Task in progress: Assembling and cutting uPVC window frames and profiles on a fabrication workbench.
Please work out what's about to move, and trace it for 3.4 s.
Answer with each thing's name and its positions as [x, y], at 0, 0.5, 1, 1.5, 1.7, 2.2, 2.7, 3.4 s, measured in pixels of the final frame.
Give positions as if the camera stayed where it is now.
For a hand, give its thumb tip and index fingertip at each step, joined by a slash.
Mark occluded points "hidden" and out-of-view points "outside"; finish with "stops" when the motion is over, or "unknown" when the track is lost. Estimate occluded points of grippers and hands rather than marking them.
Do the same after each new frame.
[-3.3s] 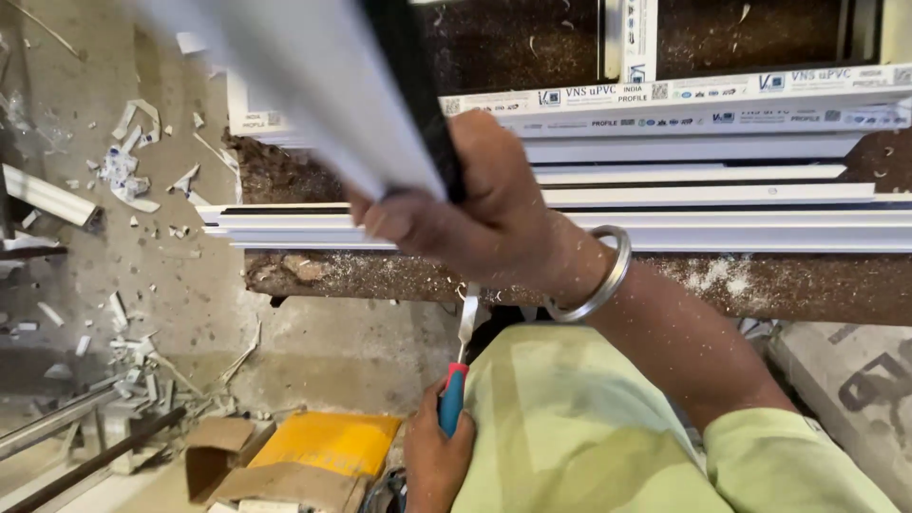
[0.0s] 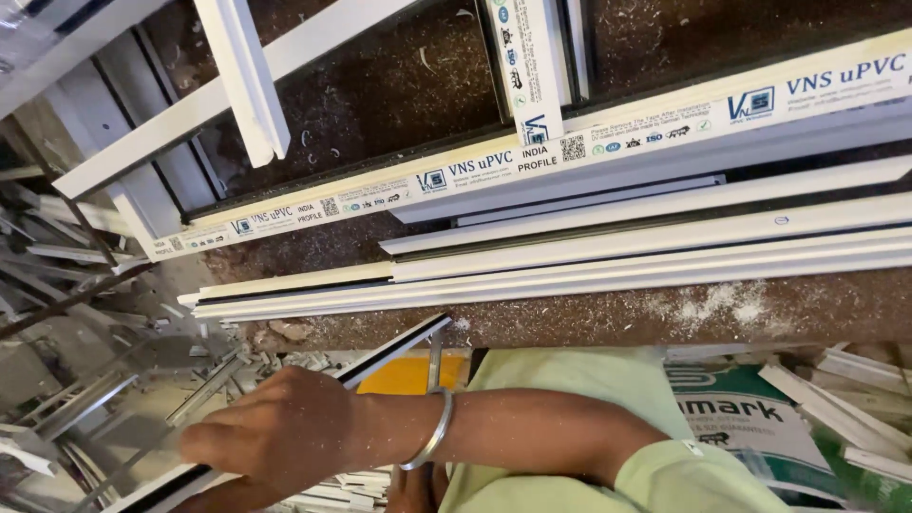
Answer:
chisel with blue and red handle: hidden hidden hidden outside outside outside outside [424, 463]
long white uPVC bead with black gasket: [228, 459] [254, 454] hidden [211, 495] outside outside outside outside
right hand: [196, 510]/[201, 448] outside/[219, 477] outside/[54, 448] outside/[562, 486] outside unknown

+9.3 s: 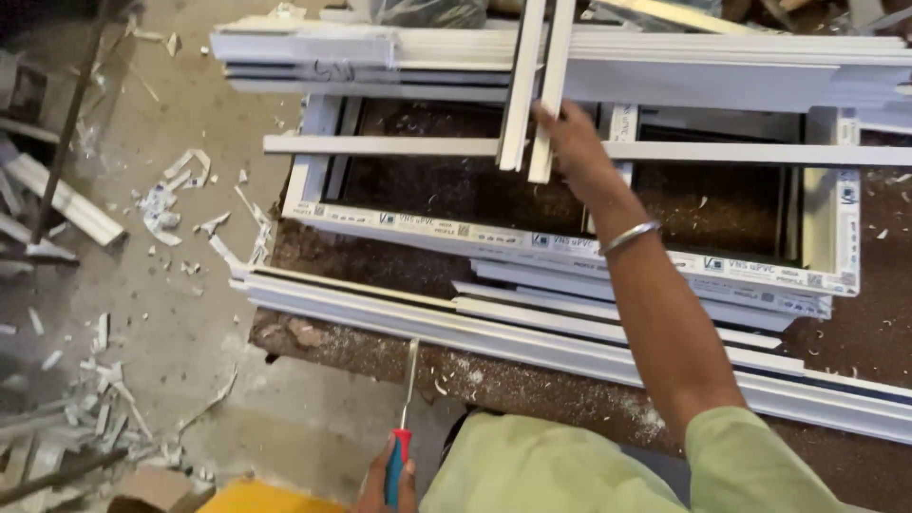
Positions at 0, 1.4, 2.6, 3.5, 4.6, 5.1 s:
chisel with blue and red handle: [403, 425] [394, 393] [425, 318] [427, 303] hidden hidden
long white uPVC bead with black gasket: [557, 57] [575, 86] stops
long white uPVC profile strip: [570, 356] [570, 356] [518, 342] [552, 343] [648, 382] [686, 383]
left hand: [409, 464]/[388, 438] [428, 421]/[416, 416] [413, 320]/[415, 294] [421, 314]/[425, 276] unknown
right hand: [544, 99]/[546, 101] [586, 304]/[604, 278] [561, 365]/[577, 333] [579, 375]/[592, 340] [563, 384]/[597, 347] [591, 375]/[627, 345]

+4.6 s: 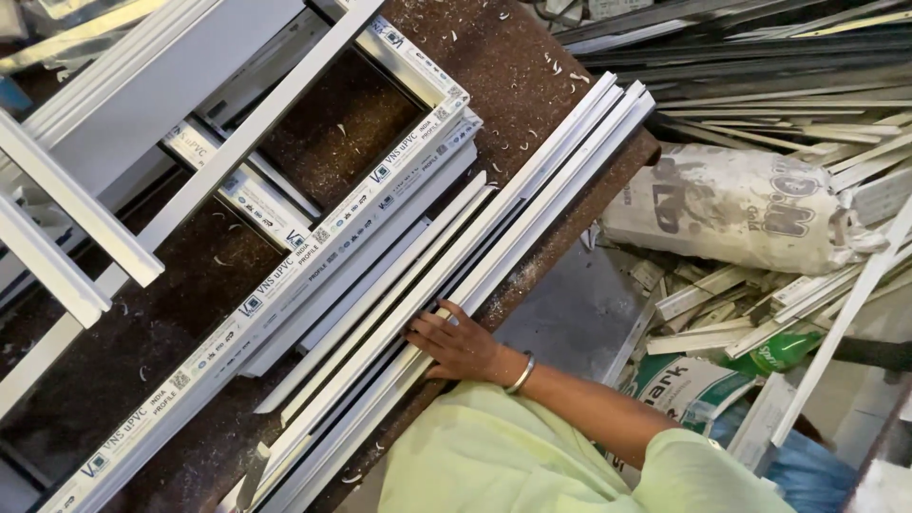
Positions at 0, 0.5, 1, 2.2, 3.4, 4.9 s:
chisel with blue and red handle: hidden hidden [176, 477] [239, 489] outside outside
long white uPVC bead with black gasket: [435, 278] [435, 278] [415, 263] [394, 312] [412, 404] [353, 382]
long white uPVC profile strip: [463, 302] [477, 275] [403, 355] [403, 355] [403, 355] [352, 346]
long white uPVC profile strip: hidden hidden [405, 361] [405, 361] [405, 361] [350, 369]
long white uPVC profile strip: hidden hidden hidden hidden [417, 352] [370, 338]
right hand: [427, 377]/[406, 332] [428, 354]/[418, 308] [532, 199]/[531, 182] [523, 191]/[511, 177] [527, 255]/[511, 244] [495, 210]/[482, 210]

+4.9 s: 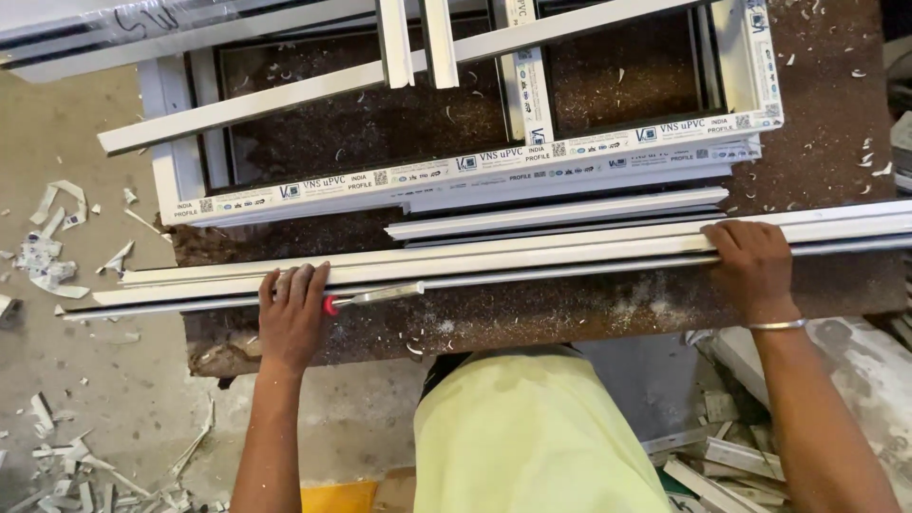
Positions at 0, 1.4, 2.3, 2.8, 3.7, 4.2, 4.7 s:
chisel with blue and red handle: [342, 302] [354, 317] [327, 331] [183, 356] [341, 329] [338, 383] [397, 420]
long white uPVC bead with black gasket: [499, 279] [509, 294] [495, 301] [368, 334] [222, 163] [255, 180] [267, 188]
long white uPVC profile strip: [506, 268] [516, 278] [515, 296] stops
long white uPVC profile strip: [527, 259] [538, 263] [527, 279] stops
left hand: [325, 300]/[324, 264] [337, 312]/[334, 294] [306, 319]/[301, 306] [170, 342]/[146, 334] [377, 310]/[367, 298] [365, 383]/[351, 373] [413, 475]/[387, 441]
right hand: [717, 240]/[707, 231] [729, 262]/[711, 259] [699, 263]/[703, 261] [562, 367]/[566, 361] [271, 313]/[247, 294] [297, 286]/[255, 269] [291, 273]/[244, 233]

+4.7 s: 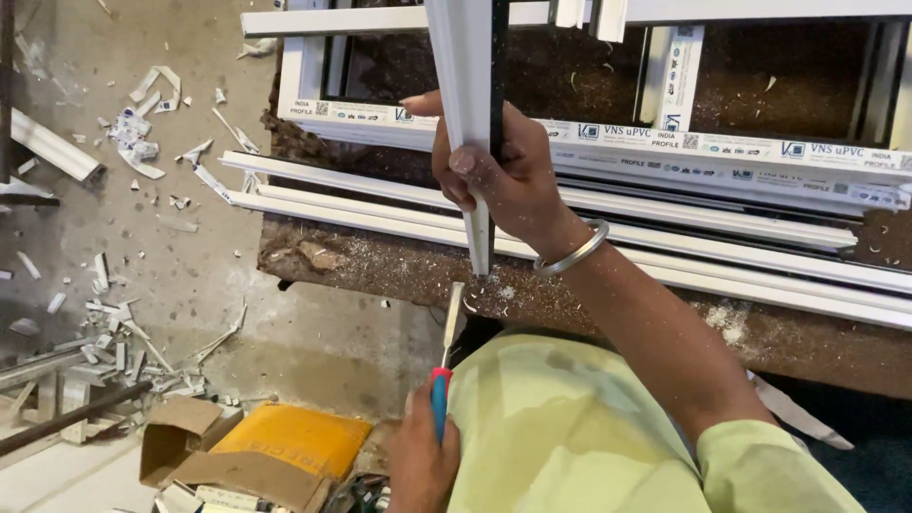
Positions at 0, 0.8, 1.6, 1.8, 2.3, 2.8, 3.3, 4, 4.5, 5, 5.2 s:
chisel with blue and red handle: [443, 365] [449, 353] [461, 346] [460, 350] [463, 349] [462, 347] [466, 341] [465, 336] [462, 335] stops
long white uPVC bead with black gasket: [467, 64] [475, 43] [450, 121] [449, 140] [425, 124] [403, 126] [336, 242] [370, 222] [366, 230] [343, 241] [349, 179]
left hand: [447, 420]/[429, 382] [447, 408]/[431, 363] [457, 396]/[445, 359] [459, 398]/[446, 360] [461, 398]/[450, 358] [463, 393]/[455, 350] [464, 377]/[455, 339] [465, 358]/[459, 327] [458, 340]/[452, 340] [459, 349]/[458, 330] [454, 375]/[446, 337]
right hand: [464, 159]/[416, 111] [470, 158]/[424, 118] [456, 201]/[419, 161] [453, 214]/[419, 177] [455, 228]/[418, 188] [446, 231]/[413, 188] [419, 268]/[369, 219] [424, 248]/[383, 194] [425, 263]/[405, 208] [402, 269]/[383, 217] [413, 228]/[388, 168]

